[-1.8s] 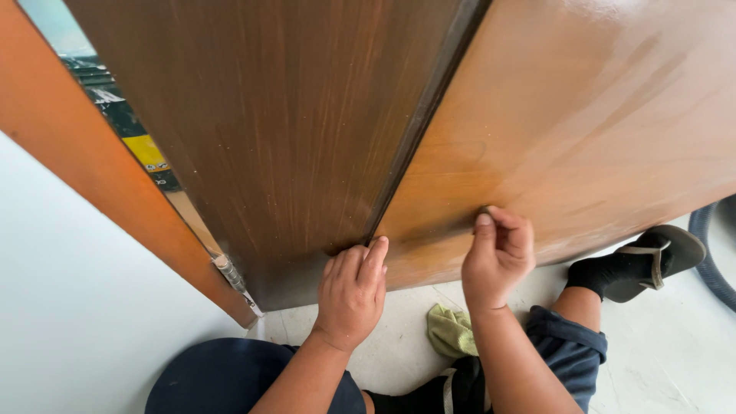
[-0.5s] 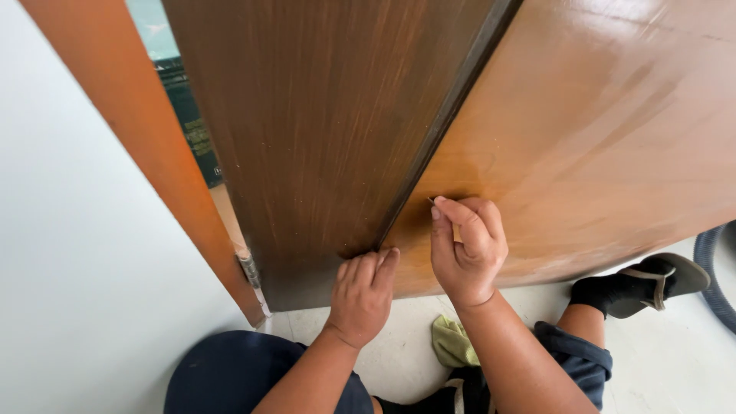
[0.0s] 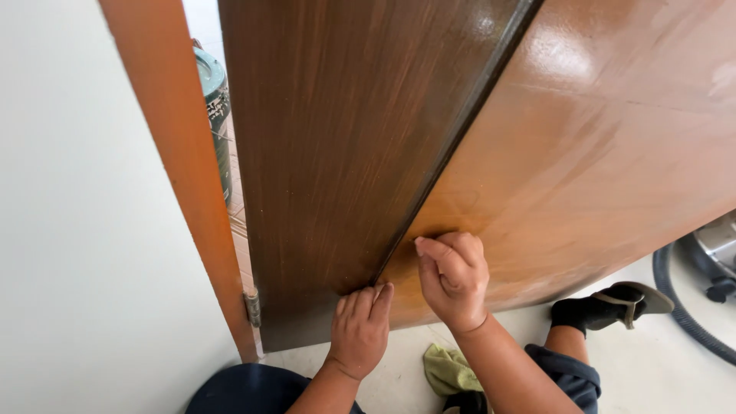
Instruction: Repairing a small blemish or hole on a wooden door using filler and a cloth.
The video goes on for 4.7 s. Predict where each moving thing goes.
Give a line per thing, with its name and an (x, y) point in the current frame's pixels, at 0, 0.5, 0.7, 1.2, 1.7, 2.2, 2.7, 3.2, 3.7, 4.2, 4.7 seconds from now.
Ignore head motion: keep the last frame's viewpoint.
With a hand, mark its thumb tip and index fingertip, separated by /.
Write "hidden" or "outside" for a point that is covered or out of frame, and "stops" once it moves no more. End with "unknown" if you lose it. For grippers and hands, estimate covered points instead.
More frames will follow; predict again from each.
small metal scraper blade: (415, 241) (411, 244) (414, 238) (460, 219) (486, 196) (486, 199) (484, 197) (485, 196) (487, 201) (483, 199) (489, 195)
right hand: (425, 242)/(423, 239) (424, 242)/(424, 239) (423, 242)/(423, 236) (449, 228)/(453, 223) (490, 201)/(495, 197) (493, 203)/(496, 201) (483, 205)/(486, 202) stops

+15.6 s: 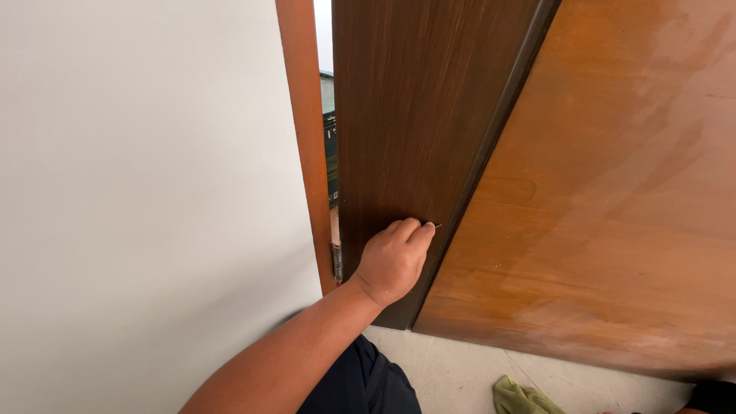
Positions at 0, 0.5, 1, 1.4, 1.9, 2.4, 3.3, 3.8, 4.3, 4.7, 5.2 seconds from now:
small metal scraper blade: (437, 225) (444, 226) (427, 257) (419, 270) (419, 275) (415, 275) stops
left hand: (427, 237)/(430, 227) (434, 236)/(437, 227) (417, 269)/(422, 261) (410, 280)/(416, 271) (409, 285)/(415, 278) (408, 280)/(409, 279) stops

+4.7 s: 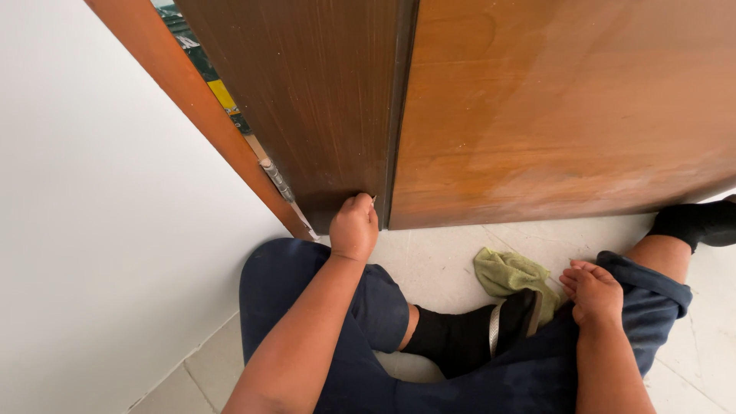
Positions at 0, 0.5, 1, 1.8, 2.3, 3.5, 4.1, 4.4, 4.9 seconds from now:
small metal scraper blade: (374, 199) (373, 200) (375, 199) (371, 201) (375, 199) (375, 184) stops
left hand: (371, 205)/(368, 205) (371, 206)/(368, 207) (372, 205)/(370, 207) (370, 207)/(368, 207) (372, 208)/(370, 208) (373, 191)/(373, 190) stops

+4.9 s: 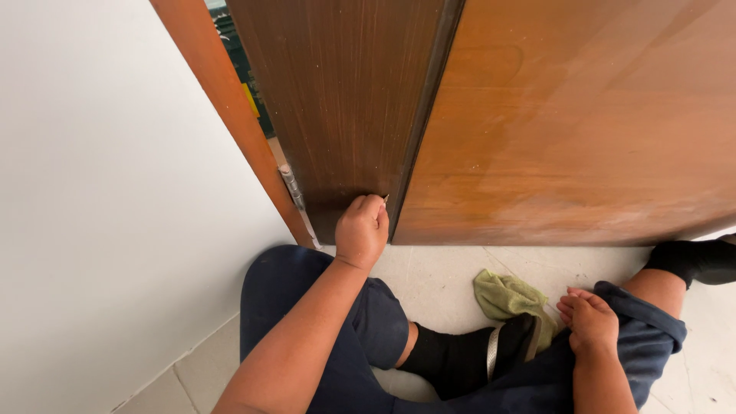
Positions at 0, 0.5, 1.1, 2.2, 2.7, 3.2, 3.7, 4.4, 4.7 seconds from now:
small metal scraper blade: (385, 198) (387, 198) (368, 196) (364, 185) (373, 175) (372, 179) (372, 180) (344, 200) (340, 199)
left hand: (382, 205)/(381, 208) (381, 208)/(379, 210) (366, 204)/(366, 203) (363, 195)/(363, 193) (369, 184)/(369, 183) (368, 186)/(369, 186) (367, 187)/(367, 187) (336, 207)/(337, 205) (338, 208)/(338, 205)

